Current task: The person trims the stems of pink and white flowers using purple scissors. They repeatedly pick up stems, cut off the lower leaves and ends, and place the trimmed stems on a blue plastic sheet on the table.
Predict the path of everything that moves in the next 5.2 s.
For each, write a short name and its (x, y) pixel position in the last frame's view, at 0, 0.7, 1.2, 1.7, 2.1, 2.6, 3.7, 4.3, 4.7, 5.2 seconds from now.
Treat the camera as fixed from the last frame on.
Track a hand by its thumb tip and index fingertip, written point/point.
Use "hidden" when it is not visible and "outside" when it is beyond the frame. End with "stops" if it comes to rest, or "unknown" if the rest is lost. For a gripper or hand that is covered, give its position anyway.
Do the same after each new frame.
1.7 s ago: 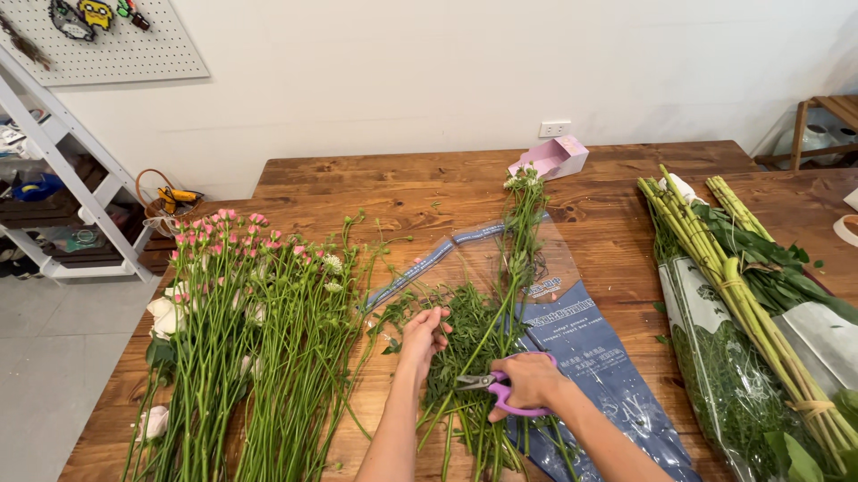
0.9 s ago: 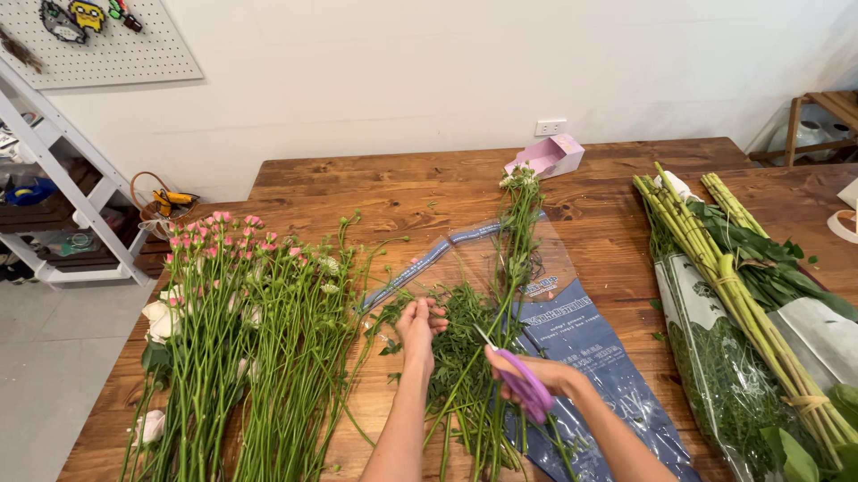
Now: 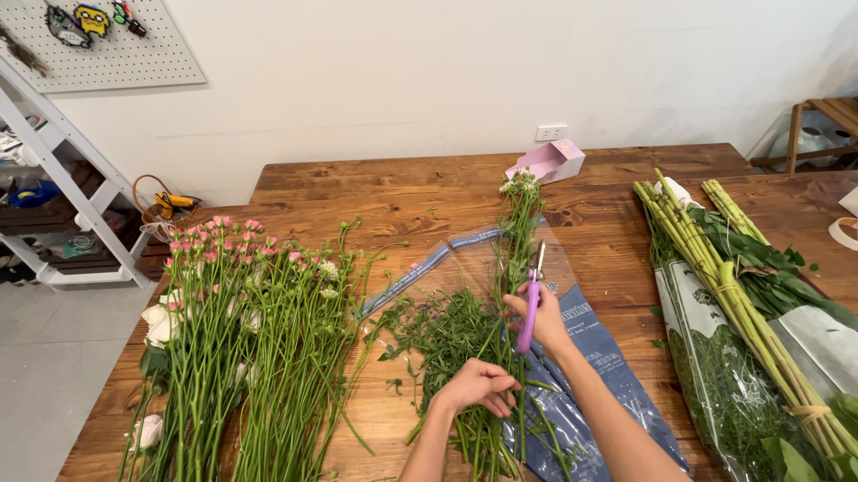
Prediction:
purple-handled scissors: (532, 299) (524, 329) (517, 315) (525, 324) (532, 321) (550, 312) (407, 363) (457, 351) (503, 329) (533, 318)
thin green flower stem: hidden (487, 324) (487, 317) (494, 322) (500, 321) (517, 316) (341, 332) (350, 326) (358, 325) (358, 325)
long branching flower stem with green buds: hidden hidden hidden hidden hidden hidden hidden hidden (513, 302) (514, 321)
left hand: (514, 384)/(521, 391) (473, 279)/(466, 280) (492, 303)/(491, 310) (488, 302)/(484, 295) (500, 320)/(504, 318) (452, 312)/(451, 300) (319, 295)/(319, 296) (355, 328)/(358, 317) (474, 373)/(469, 366) (516, 378)/(519, 366)
right hand: (504, 297)/(515, 293) (495, 346)/(501, 332) (478, 325)/(497, 308) (491, 330)/(508, 315) (500, 324)/(515, 312) (518, 311)/(532, 303) (377, 367)/(394, 367) (432, 349)/(445, 351) (478, 327)/(484, 328) (507, 312)/(519, 311)

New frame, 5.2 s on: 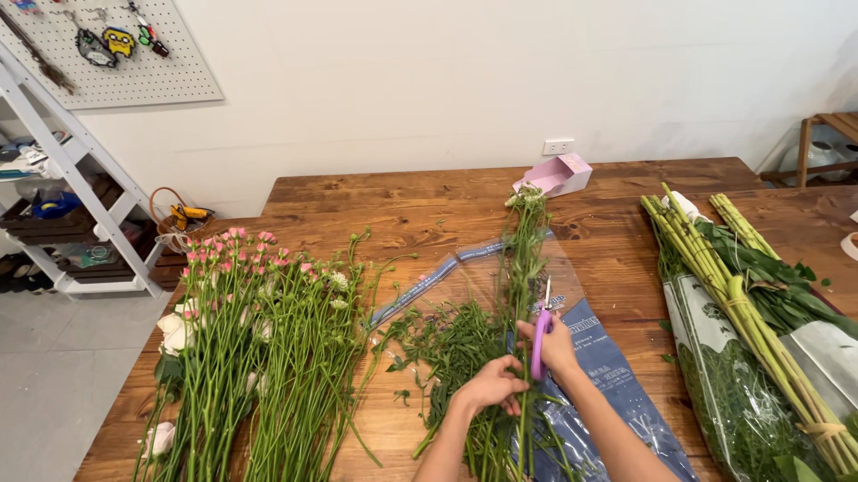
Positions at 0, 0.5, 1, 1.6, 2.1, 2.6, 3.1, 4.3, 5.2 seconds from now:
purple-handled scissors: (542, 329) (549, 302) (530, 359) (555, 321) (522, 316) (540, 321) (547, 340) (555, 388) (526, 306)
long branching flower stem with green buds: (523, 332) (541, 329) (522, 328) (538, 337) (507, 306) (518, 325) (503, 346) stops
left hand: (525, 390)/(528, 378) (495, 404)/(498, 406) (491, 287)/(507, 298) (546, 364)/(550, 351) (480, 275)/(489, 278) (505, 311)/(507, 310) (477, 338)/(476, 328) (471, 343)/(473, 334) (508, 371)/(513, 362)
right hand: (516, 323)/(528, 322) (535, 304)/(537, 290) (530, 352)/(519, 358) (526, 319)/(533, 321) (496, 328)/(501, 316) (515, 329)/(524, 318) (520, 332)/(529, 345) (527, 379)/(547, 406) (502, 313)/(513, 300)

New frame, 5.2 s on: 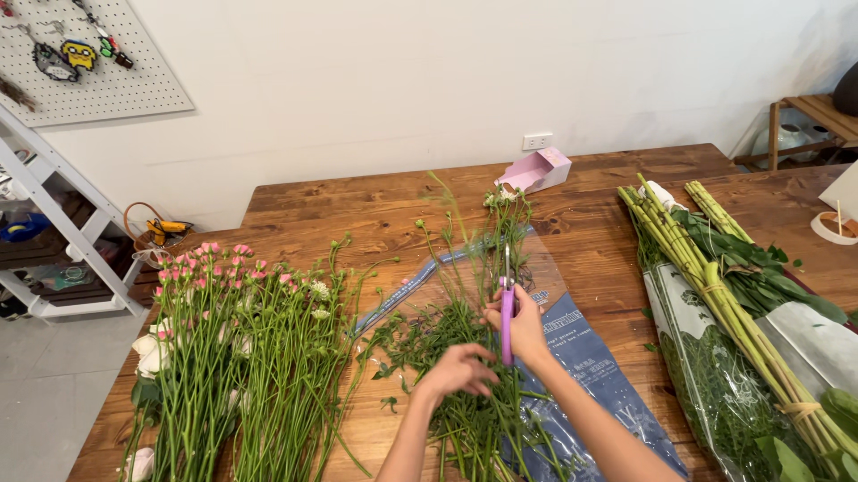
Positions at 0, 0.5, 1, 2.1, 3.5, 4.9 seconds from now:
purple-handled scissors: (507, 305) (502, 304) (509, 264) (527, 288) (521, 313) (498, 340)
slender green side shoot: (465, 244) (445, 244) (473, 246) (497, 270) hidden hidden
left hand: (492, 371)/(497, 362) (458, 262)/(457, 254) (481, 258)/(473, 263) (489, 297)/(483, 293) (464, 337)/(463, 336) (471, 320)/(467, 318)
right hand: (483, 314)/(493, 300) (472, 317)/(484, 304) (476, 285)/(492, 264) (494, 289)/(514, 281) (486, 324)/(504, 309) (463, 346)/(479, 332)

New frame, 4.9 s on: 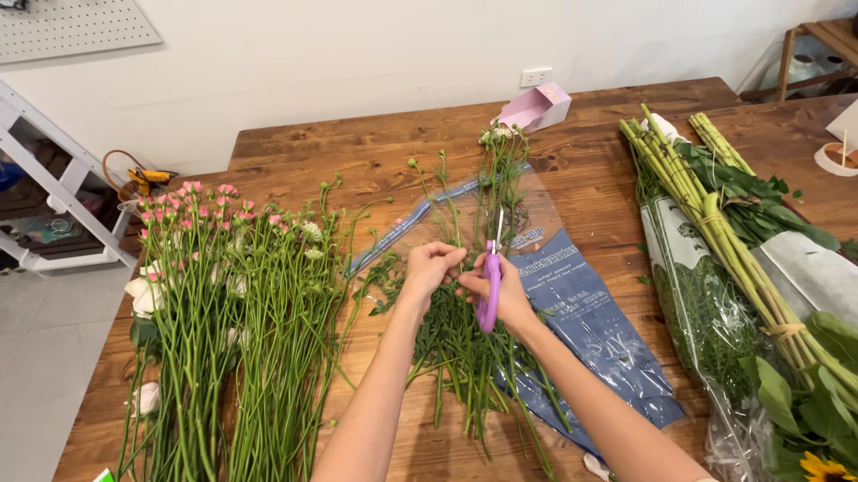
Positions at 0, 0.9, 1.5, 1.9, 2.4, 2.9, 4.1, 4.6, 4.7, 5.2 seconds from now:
purple-handled scissors: (492, 272) (486, 280) (497, 257) (502, 249) (503, 254) (503, 250) (480, 313) (480, 295) (484, 289) (465, 333)
long branching flower stem with green buds: (466, 281) (467, 290) (469, 277) (472, 273) (477, 278) (478, 282) (462, 301) (444, 268) (436, 265) (417, 260)
left hand: (464, 254)/(461, 253) (434, 234)/(426, 220) (449, 245)/(450, 243) (467, 251)/(468, 249) (432, 266)/(427, 259) (479, 291)/(479, 283) (410, 252)/(406, 251) (424, 235)/(424, 234) (418, 232)/(418, 231) (404, 234)/(403, 228)
right hand: (457, 279)/(472, 266) (456, 293)/(464, 279) (460, 254)/(476, 249) (469, 249)/(486, 242) (471, 252)/(490, 245) (473, 246)/(489, 241) (458, 330)/(470, 312) (451, 297)/(466, 294) (459, 278)/(463, 292) (454, 291)/(446, 340)

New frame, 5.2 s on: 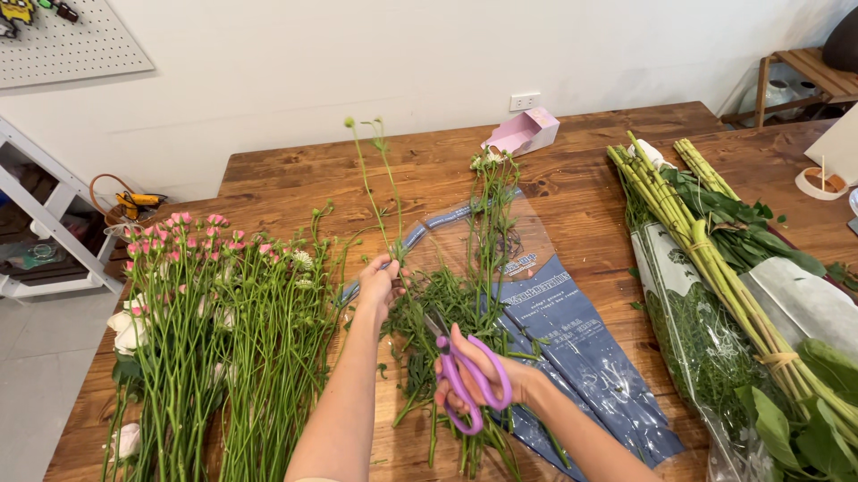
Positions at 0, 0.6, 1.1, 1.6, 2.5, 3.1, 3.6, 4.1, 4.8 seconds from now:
purple-handled scissors: (461, 371) (468, 398) (483, 411) (481, 408) (478, 402) (505, 329) (495, 350) (496, 347) (498, 344)
long branching flower stem with green buds: (410, 292) (397, 292) (385, 279) (412, 327) (409, 315) (478, 343) (467, 335) stops
left hand: (397, 264)/(397, 258) (384, 265)/(388, 257) (376, 256)/(383, 249) (437, 364)/(435, 375) (414, 310)/(418, 317) (498, 375)/(494, 375) (474, 350)/(461, 344) (461, 334)/(467, 340) (470, 343)/(470, 345)
right hand: (448, 328)/(441, 379) (456, 348)/(453, 411) (469, 360)/(464, 425) (467, 365)/(462, 418) (457, 374)/(458, 412) (474, 336)/(485, 325) (467, 363)/(482, 346) (467, 349)/(483, 336) (466, 345)/(483, 332)

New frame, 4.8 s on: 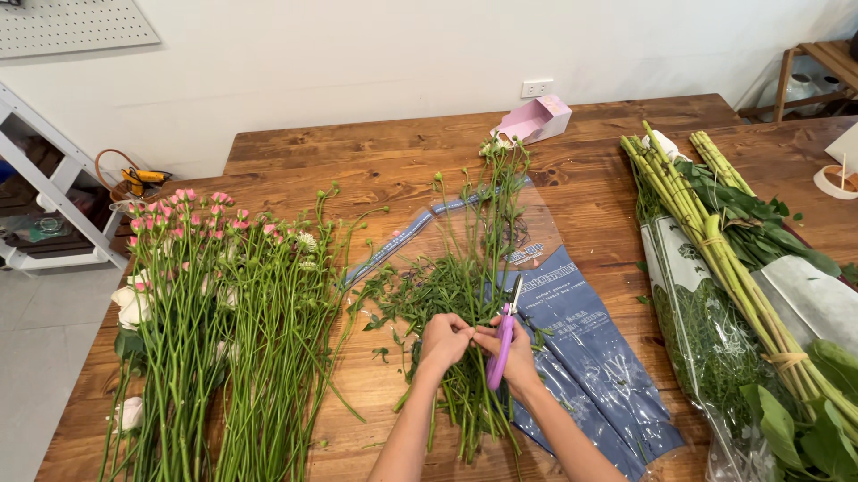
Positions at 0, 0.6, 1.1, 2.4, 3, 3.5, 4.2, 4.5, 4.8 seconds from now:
purple-handled scissors: (504, 335) (512, 356) (498, 310) (518, 297) (513, 228) (505, 235) (510, 233) (499, 232) (495, 233)
long branching flower stem with green buds: (476, 321) (458, 317) (471, 309) (467, 278) (499, 264) (481, 267) stops
left hand: (476, 333)/(475, 335) (447, 296)/(442, 288) (472, 306)/(476, 308) (461, 266)/(459, 265) (496, 285)/(500, 280) (476, 234)/(476, 218) (479, 226)/(470, 224) (477, 227)/(471, 228) (472, 229)/(468, 236)
right hand: (471, 335)/(489, 322) (490, 377)/(495, 361) (472, 318)/(487, 304) (486, 297)/(504, 290) (474, 232)/(493, 224) (477, 237)/(492, 228) (474, 236)/(495, 227) (466, 238)/(484, 230) (468, 242)/(483, 232)

